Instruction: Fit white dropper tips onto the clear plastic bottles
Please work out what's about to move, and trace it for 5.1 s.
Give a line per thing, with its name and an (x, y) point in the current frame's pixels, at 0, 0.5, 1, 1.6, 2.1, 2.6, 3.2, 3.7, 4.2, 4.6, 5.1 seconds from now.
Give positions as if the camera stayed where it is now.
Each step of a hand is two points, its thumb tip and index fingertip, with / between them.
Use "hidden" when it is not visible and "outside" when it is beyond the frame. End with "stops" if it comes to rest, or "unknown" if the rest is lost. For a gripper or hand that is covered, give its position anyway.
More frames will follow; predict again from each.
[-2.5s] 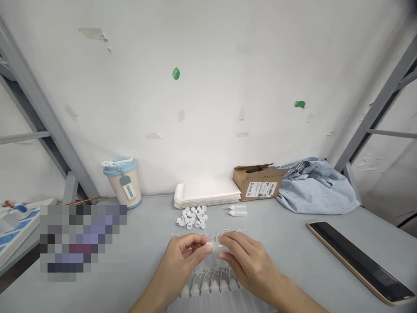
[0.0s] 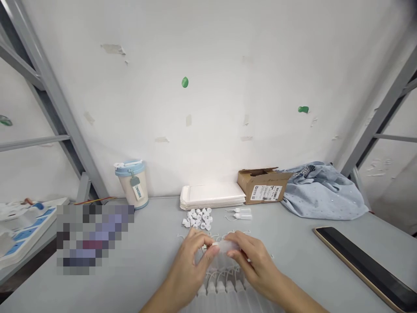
clear plastic bottle: (227, 247) (284, 200) (245, 212) (250, 217) (247, 216) stops
white dropper tip: (215, 245) (276, 191) (235, 211) (240, 219) stops
clear plastic bottle: (249, 250) (249, 250) (249, 250) (249, 250) (249, 250) (249, 250) (251, 248) (237, 241) (228, 248) (230, 247) (228, 252)
white dropper tip: hidden hidden hidden hidden hidden (195, 225) (198, 226) (216, 241) (216, 242) (217, 246) (220, 249)
left hand: (217, 244)/(216, 258) (176, 215)/(179, 213) (180, 223)/(182, 225) (202, 226)/(208, 226) (208, 228)/(212, 227) (199, 223)/(200, 221) (200, 229)/(199, 227) (215, 244)/(216, 242) (215, 245)/(216, 242) (217, 250)/(219, 250) (221, 244)/(219, 261)
right hand: (230, 248)/(224, 246) (281, 205)/(277, 195) (250, 212)/(245, 209) (249, 219)/(245, 216) (249, 221)/(242, 223) (251, 226)/(249, 234) (251, 244)/(262, 251) (234, 244)/(236, 240) (228, 255)/(226, 247) (229, 252)/(220, 245) (229, 244)/(224, 249)

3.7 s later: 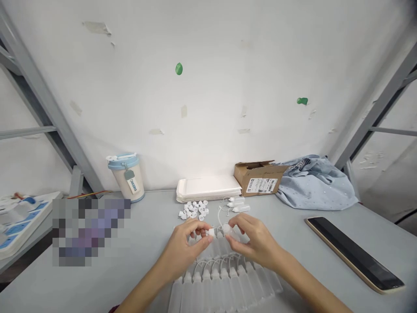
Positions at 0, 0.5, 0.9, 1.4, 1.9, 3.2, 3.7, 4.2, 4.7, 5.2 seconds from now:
clear plastic bottle: (232, 231) (223, 238) (225, 238) (223, 242) (225, 240) (222, 238) (219, 238) (220, 235) (221, 236) (223, 236)
white dropper tip: (211, 232) (211, 232) (212, 237) (215, 240) (216, 238) (215, 238) (210, 239) (212, 236) stops
left hand: (210, 234)/(211, 232) (210, 236)/(212, 233) (211, 241)/(214, 240) (215, 235)/(214, 251) (217, 241)/(218, 243) (217, 238)/(215, 251) (216, 238)/(217, 244) (216, 239)/(216, 242) (215, 237)/(215, 247) (214, 229)/(214, 253)
right hand: (229, 234)/(230, 231) (223, 245)/(221, 238) (223, 242)/(215, 235) (224, 235)/(219, 240) (223, 224)/(224, 235) (219, 231)/(218, 234) (221, 227)/(226, 245) (223, 228)/(221, 240) (224, 226)/(225, 244) (224, 241)/(219, 234)

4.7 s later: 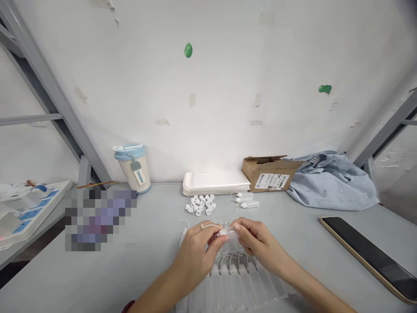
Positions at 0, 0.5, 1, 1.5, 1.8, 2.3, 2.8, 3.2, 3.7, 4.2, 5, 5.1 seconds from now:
clear plastic bottle: (232, 232) (235, 231) (233, 229) (252, 209) (253, 209) (252, 208) (251, 207) (254, 210) stops
white dropper tip: (223, 232) (224, 230) (225, 230) (242, 209) (243, 208) (243, 209) (243, 207) (246, 211) stops
clear plastic bottle: hidden hidden hidden (245, 236) (245, 236) (245, 236) (245, 236) (245, 236) (244, 232) (235, 231) (240, 237) (241, 238)
white dropper tip: hidden hidden hidden hidden hidden hidden (199, 212) (200, 212) (208, 213) (223, 227) (230, 236) (230, 236)
left hand: (226, 233)/(225, 242) (225, 225)/(224, 249) (225, 233)/(226, 241) (193, 212)/(198, 210) (197, 213)/(202, 210) (201, 214)/(204, 214) (197, 214)/(202, 212) (198, 213)/(203, 211) (208, 216)/(209, 214) (225, 229)/(228, 223) (230, 239)/(236, 236) (232, 237)/(235, 242)
right hand: (235, 222)/(235, 239) (235, 237)/(230, 229) (237, 223)/(235, 232) (251, 207)/(248, 208) (251, 209)/(247, 206) (252, 210)/(248, 207) (251, 208)/(247, 206) (249, 229)/(252, 237) (247, 227)/(256, 238) (238, 239)/(242, 245) (237, 220)/(237, 228) (239, 220)/(238, 227)

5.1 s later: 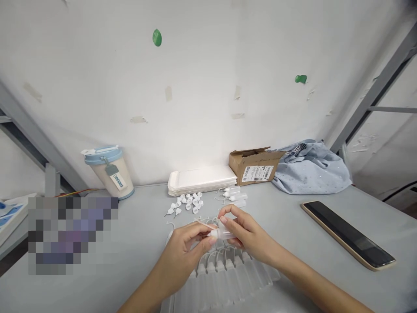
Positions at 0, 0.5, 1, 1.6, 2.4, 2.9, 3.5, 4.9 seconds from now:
left hand: (215, 235)/(220, 239) (213, 241)/(220, 239) (215, 232)/(207, 260) (215, 240)/(217, 244) (216, 242)/(219, 241) (213, 240)/(219, 238) (216, 241)/(220, 237) (210, 235)/(212, 254)
right hand: (221, 216)/(222, 224) (219, 216)/(220, 224) (217, 222)/(217, 228) (219, 214)/(213, 229) (220, 214)/(212, 226) (219, 215)/(213, 227) (220, 213)/(214, 225) (219, 225)/(218, 233)

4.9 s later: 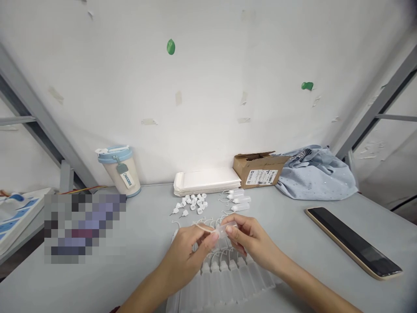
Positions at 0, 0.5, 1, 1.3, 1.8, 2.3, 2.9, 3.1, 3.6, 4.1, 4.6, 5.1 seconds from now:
clear plastic bottle: (224, 235) (224, 235) (224, 236) (230, 234) (260, 185) (244, 195) (244, 200) stops
white dropper tip: (216, 235) (217, 239) (216, 237) (220, 238) (251, 183) (236, 195) (236, 202) stops
clear plastic bottle: hidden hidden hidden hidden (229, 235) (229, 235) (229, 235) (229, 235) (230, 235) (228, 224) (220, 229) (222, 235)
white dropper tip: hidden hidden hidden hidden hidden hidden (180, 220) (180, 220) (183, 214) (199, 220) (211, 225) (213, 233)
left hand: (215, 235)/(217, 253) (217, 241)/(212, 264) (219, 232)/(216, 259) (218, 239)/(218, 257) (185, 213)/(191, 209) (184, 215)/(192, 214) (177, 211)/(181, 209) (178, 214)/(181, 211) (185, 215)/(186, 216) (206, 220)/(203, 222) (211, 225)/(217, 223) (215, 233)/(220, 236)
right hand: (225, 225)/(223, 233) (226, 221)/(233, 238) (226, 225)/(223, 234) (226, 226)/(227, 236) (256, 185)/(256, 184) (240, 196)/(237, 191) (231, 220)/(229, 224) (229, 228)/(226, 231) (230, 233)/(226, 236) (228, 229)/(223, 229) (229, 238)/(219, 246) (225, 231)/(224, 240)

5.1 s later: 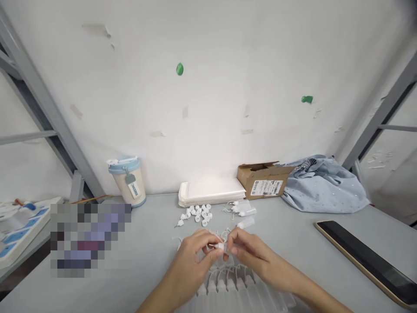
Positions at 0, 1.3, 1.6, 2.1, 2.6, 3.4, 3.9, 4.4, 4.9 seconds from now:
clear plastic bottle: (229, 249) (229, 247) (229, 238) (229, 240) (229, 241) (229, 251) (228, 248) (246, 205) (249, 215)
white dropper tip: (220, 247) (221, 245) (217, 239) (218, 242) (220, 245) (223, 257) (222, 253) (236, 207) (239, 216)
left hand: (221, 247)/(226, 250) (223, 238)/(219, 262) (219, 234)/(216, 256) (222, 237)/(220, 259) (223, 241)/(224, 262) (218, 260)/(222, 268) (226, 255)/(214, 279) (181, 221)/(187, 219) (182, 226)/(189, 225)
right hand: (231, 245)/(231, 254) (230, 241)/(231, 244) (230, 241)/(229, 239) (231, 233)/(231, 246) (231, 229)/(236, 246) (226, 235)/(232, 253) (227, 234)/(232, 250) (251, 204)/(249, 204) (247, 216)/(243, 211)

